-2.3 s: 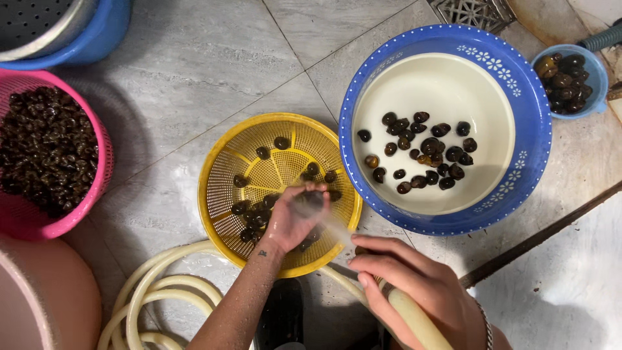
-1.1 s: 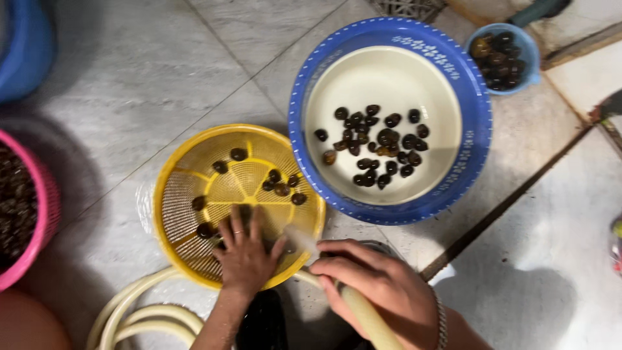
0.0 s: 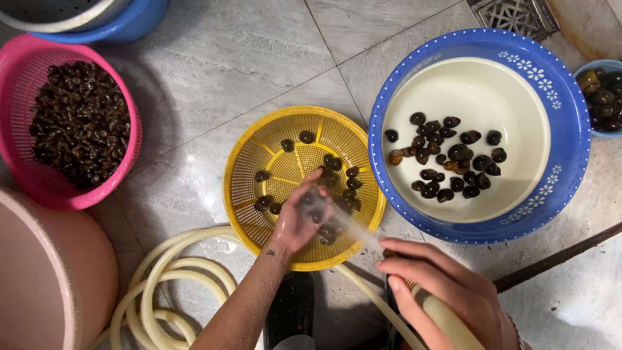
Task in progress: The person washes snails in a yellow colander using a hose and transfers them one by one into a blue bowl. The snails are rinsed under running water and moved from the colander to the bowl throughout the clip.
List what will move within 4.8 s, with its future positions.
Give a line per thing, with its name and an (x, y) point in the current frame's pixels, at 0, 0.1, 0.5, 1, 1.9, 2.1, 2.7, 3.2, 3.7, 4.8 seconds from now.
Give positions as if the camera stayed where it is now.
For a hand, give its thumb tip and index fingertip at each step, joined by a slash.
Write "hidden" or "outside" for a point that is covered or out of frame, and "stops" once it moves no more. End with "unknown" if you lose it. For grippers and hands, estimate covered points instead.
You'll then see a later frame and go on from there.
cream hose with brass nozzle: (439, 313) (437, 318) (432, 319) (431, 317) (426, 321) (438, 316) (441, 316) (447, 316) (426, 311) (444, 300)
handful of dark snails: (312, 205) (313, 201) (309, 208) (309, 211) (315, 202) (308, 203) (316, 204) (314, 206) (346, 183) hidden
left hand: (309, 184)/(321, 175) (303, 180)/(321, 179) (306, 182)/(313, 192) (304, 179)/(320, 194) (312, 186)/(327, 181) (300, 178)/(322, 190) (311, 186)/(322, 186) (318, 189)/(331, 181) (344, 161)/(363, 166) (337, 224)/(342, 196)
right hand: (392, 284)/(375, 274) (393, 282)/(376, 272) (387, 288)/(373, 274) (388, 283)/(374, 271) (387, 286)/(375, 275) (390, 283)/(375, 270) (395, 282)/(379, 270) (397, 282)/(381, 268) (392, 277)/(384, 266) (395, 272)/(384, 259)

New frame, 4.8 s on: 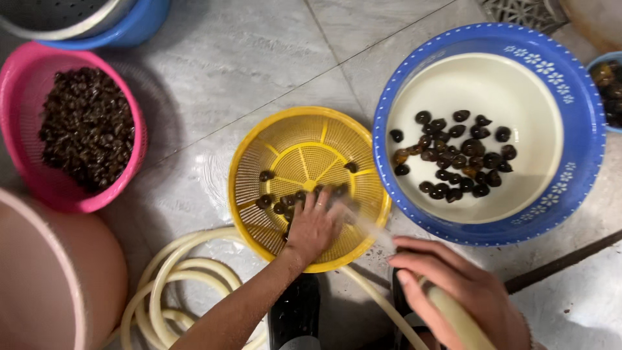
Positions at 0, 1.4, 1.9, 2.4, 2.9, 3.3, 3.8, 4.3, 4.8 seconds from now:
cream hose with brass nozzle: (449, 308) (428, 328) (443, 322) (433, 328) (435, 330) (436, 327) (431, 331) (450, 322) (461, 328)
handful of dark snails: hidden (314, 206) (310, 211) (314, 207) (311, 208) (317, 213) (321, 202) (376, 185) hidden
left hand: (341, 227)/(347, 199) (310, 186)/(322, 190) (318, 199)/(325, 186) (308, 183)/(321, 194) (311, 187)/(325, 193) (314, 187)/(327, 190) (325, 185)/(333, 189) (373, 164)/(388, 158) (313, 198)/(292, 174)
right hand: (399, 279)/(386, 265) (388, 297)/(372, 286) (393, 289)/(377, 279) (386, 296)/(370, 285) (394, 294)/(379, 283) (389, 294)/(375, 284) (389, 294)/(380, 280) (411, 280)/(406, 271) (412, 286)/(404, 273)

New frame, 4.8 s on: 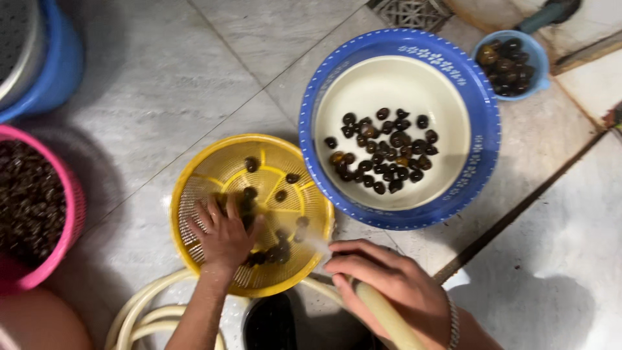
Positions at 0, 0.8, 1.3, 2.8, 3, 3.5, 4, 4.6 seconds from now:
cream hose with brass nozzle: (379, 309) (362, 309) (357, 311) (348, 321) (351, 316) (359, 313) (364, 309) (367, 312)
handful of dark snails: hidden (264, 232) (256, 224) (252, 226) (253, 228) (258, 225) (258, 222) (271, 211)
left hand: (262, 216)/(239, 198) (263, 212)/(279, 211) (244, 205)/(267, 202) (250, 212)/(260, 206) (243, 206)/(255, 220) (246, 205)/(261, 207) (248, 204)/(265, 200) (263, 195)/(278, 188)
right hand: (334, 281)/(324, 270) (319, 283)/(304, 276) (314, 294)/(298, 286) (311, 299)/(296, 290) (310, 296)/(294, 286) (314, 295)/(298, 286) (316, 285)/(301, 278) (325, 284)/(314, 275)

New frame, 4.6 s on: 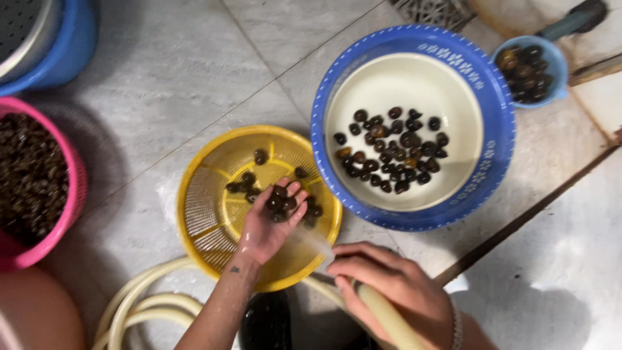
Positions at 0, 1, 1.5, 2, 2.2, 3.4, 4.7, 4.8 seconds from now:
left hand: (273, 187)/(288, 181) (309, 225)/(313, 195) (258, 199)/(278, 193) (261, 201)/(278, 195) (261, 203)/(279, 193) (253, 224)/(228, 212) (255, 192)/(276, 192) (264, 198)/(279, 190)
right hand: (339, 280)/(328, 270) (345, 279)/(331, 270) (336, 280)/(323, 272) (334, 280)/(319, 273) (335, 284)/(318, 276) (340, 283)/(326, 278) (331, 286)/(314, 281) (332, 281)/(317, 277)

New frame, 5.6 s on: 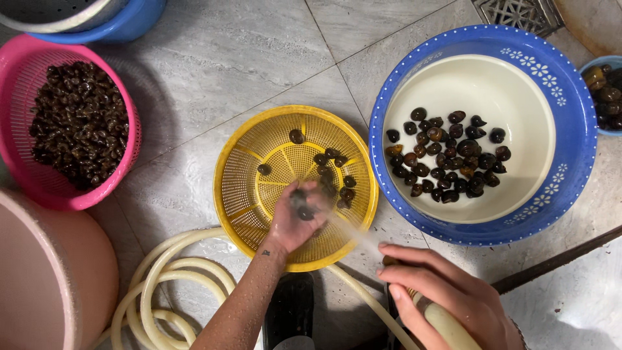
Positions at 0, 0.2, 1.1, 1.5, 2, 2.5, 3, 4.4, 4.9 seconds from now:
cream hose with brass nozzle: (442, 321) (440, 319) (465, 321) (469, 325) (470, 319) (452, 319) (453, 319) (447, 320) (444, 319)
handful of dark snails: (302, 205) (305, 204) (434, 156) hidden hidden hidden hidden hidden hidden
left hand: (301, 183)/(314, 186) (306, 187)/(315, 182) (397, 141)/(413, 128) (333, 158)/(314, 131) (343, 208)/(345, 191) (297, 174)/(310, 177) (302, 177)/(312, 180) (298, 172)/(311, 177) (300, 175)/(317, 178)
right hand: (395, 287)/(377, 279) (395, 285)/(379, 276) (420, 278)/(409, 266) (413, 281)/(403, 268) (415, 276)/(399, 263) (400, 284)/(380, 277) (402, 282)/(383, 276) (398, 284)/(379, 275) (397, 281)/(381, 270)

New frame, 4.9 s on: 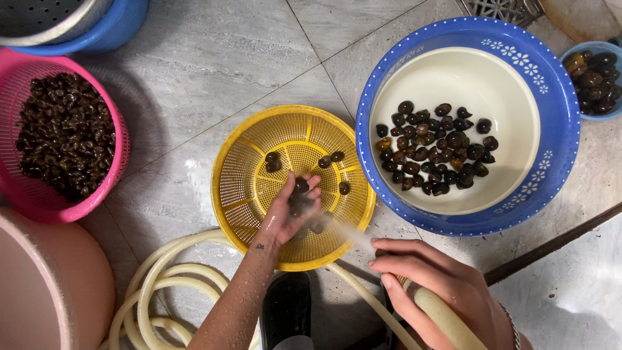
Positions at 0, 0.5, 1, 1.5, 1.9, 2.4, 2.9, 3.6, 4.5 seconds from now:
cream hose with brass nozzle: (434, 309) (457, 305) (455, 306) (459, 306) (447, 305) (448, 306) (439, 307) (440, 308) (445, 309)
handful of dark snails: (299, 196) (305, 192) (397, 162) hidden hidden hidden hidden hidden hidden
handful of dark snails: hidden hidden hidden (273, 160) (288, 171) (308, 185) (302, 192) stops
left hand: (292, 175)/(309, 177) (301, 172)/(312, 177) (390, 129)/(400, 120) (288, 161)/(269, 149) (353, 175)/(344, 156) (314, 170)/(314, 170) (298, 173)/(313, 174) (292, 170)/(306, 181) (297, 173)/(310, 172)
right hand: (388, 274)/(372, 265) (404, 268)/(387, 258) (407, 271)/(396, 261) (410, 272)/(394, 265) (398, 272)/(383, 264) (398, 272)/(380, 263) (389, 279)/(371, 267) (393, 274)/(377, 263) (396, 276)/(379, 267)

